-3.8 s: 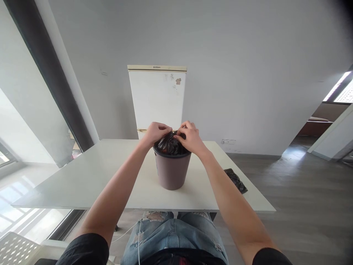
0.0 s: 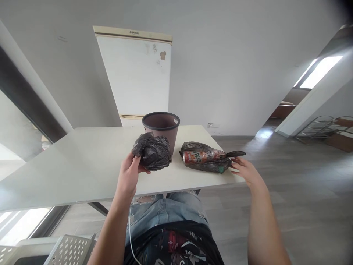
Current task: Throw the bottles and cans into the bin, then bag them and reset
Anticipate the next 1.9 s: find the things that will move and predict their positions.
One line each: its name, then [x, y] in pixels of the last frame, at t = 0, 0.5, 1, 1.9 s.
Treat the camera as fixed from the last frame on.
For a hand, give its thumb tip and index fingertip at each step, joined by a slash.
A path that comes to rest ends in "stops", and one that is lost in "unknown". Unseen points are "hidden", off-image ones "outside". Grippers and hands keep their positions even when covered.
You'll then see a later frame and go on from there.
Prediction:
empty black bin liner: [152, 152] [180, 163] [162, 158] [160, 175]
left hand: [141, 153]/[144, 155] [164, 161]/[168, 162] [135, 152]/[136, 150] [132, 151]/[131, 150]
right hand: [230, 163]/[231, 158] [192, 164]/[187, 159] [197, 172]/[208, 175] [196, 153]/[196, 150]

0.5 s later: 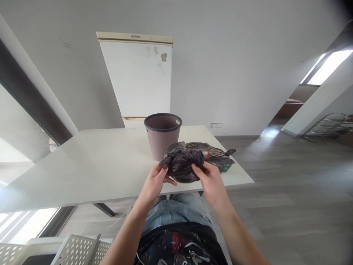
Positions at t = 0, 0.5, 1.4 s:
empty black bin liner: [183, 163] [165, 159] [165, 175]
left hand: [167, 162]/[171, 163] [138, 153]/[139, 151] [135, 152]/[135, 151]
right hand: [195, 165]/[190, 160] [201, 173]/[212, 176] [199, 154]/[199, 151]

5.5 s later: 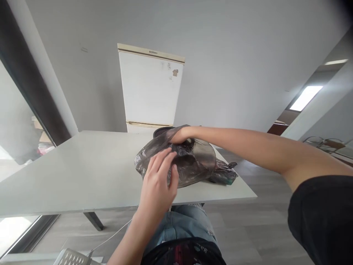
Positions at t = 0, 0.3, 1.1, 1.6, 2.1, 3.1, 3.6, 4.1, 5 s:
mauve plastic waste bin: [170, 147] [170, 147] [170, 147] [170, 147] [170, 147] [181, 138] [200, 135] stops
filled black trash bag: [221, 172] [221, 172] [221, 172] [221, 172] [221, 172] [221, 172] [221, 172] [221, 172] [174, 166]
empty black bin liner: [178, 157] [176, 151] [175, 152] [172, 153] [171, 154] [180, 134] [200, 133] stops
left hand: [172, 167]/[178, 154] [158, 141]/[158, 133] [149, 147]/[150, 152] [158, 162]/[155, 153] [148, 158]/[148, 146] [148, 166]/[149, 166] [149, 167]/[150, 169] [149, 168]/[150, 169] [148, 165]/[145, 159]
right hand: [169, 143]/[168, 142] [184, 127]/[179, 125] [196, 129]/[191, 133] [186, 163]/[186, 143] unknown

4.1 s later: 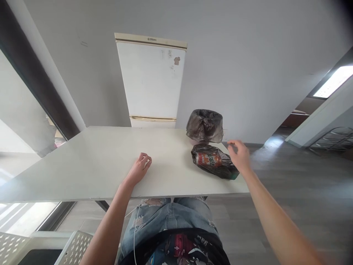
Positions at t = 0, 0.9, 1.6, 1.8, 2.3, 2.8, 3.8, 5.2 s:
filled black trash bag: [214, 161] [167, 161] [178, 155] [177, 153] [179, 152] [179, 153] [172, 160] [170, 162]
left hand: [151, 161]/[152, 162] [149, 159]/[147, 152] [160, 162]/[162, 160] [172, 168]/[174, 163] [152, 162]/[157, 160] [156, 163]/[162, 158] [167, 175]/[173, 170] [163, 177]/[162, 160]
right hand: [230, 145]/[227, 143] [178, 162]/[178, 159] [191, 167]/[189, 164] [187, 165]/[184, 166] [194, 155]/[192, 153] [198, 150]/[200, 148] [175, 180]/[174, 186] [177, 181]/[174, 172]

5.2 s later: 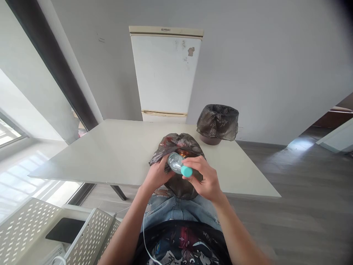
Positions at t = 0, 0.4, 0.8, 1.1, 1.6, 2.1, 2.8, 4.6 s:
filled black trash bag: [179, 156] [183, 160] [178, 163] [178, 161] [175, 162] stops
clear bottle with teal cap: [178, 163] [168, 171] [124, 127] [122, 131] stops
orange soda can: hidden hidden [185, 157] [185, 153] [188, 155] [191, 144] [139, 136] [140, 135]
left hand: [171, 170]/[171, 154] [173, 175]/[167, 156] [134, 137]/[123, 130] [131, 136]/[120, 132] [131, 138]/[122, 135] [130, 138]/[121, 134] [126, 138]/[121, 134] [156, 152]/[159, 147]
right hand: [185, 174]/[183, 166] [191, 177]/[190, 171] [187, 165]/[181, 160] [184, 155]/[183, 144] [185, 157]/[190, 148] [198, 146]/[208, 138] [135, 132]/[139, 126] [164, 151]/[162, 144]

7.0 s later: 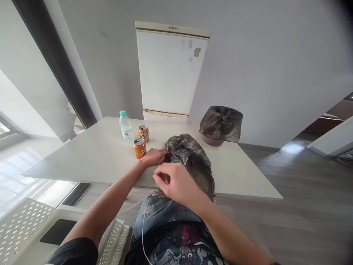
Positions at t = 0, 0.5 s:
right hand: [158, 171]/[158, 177] [196, 159]/[192, 152]

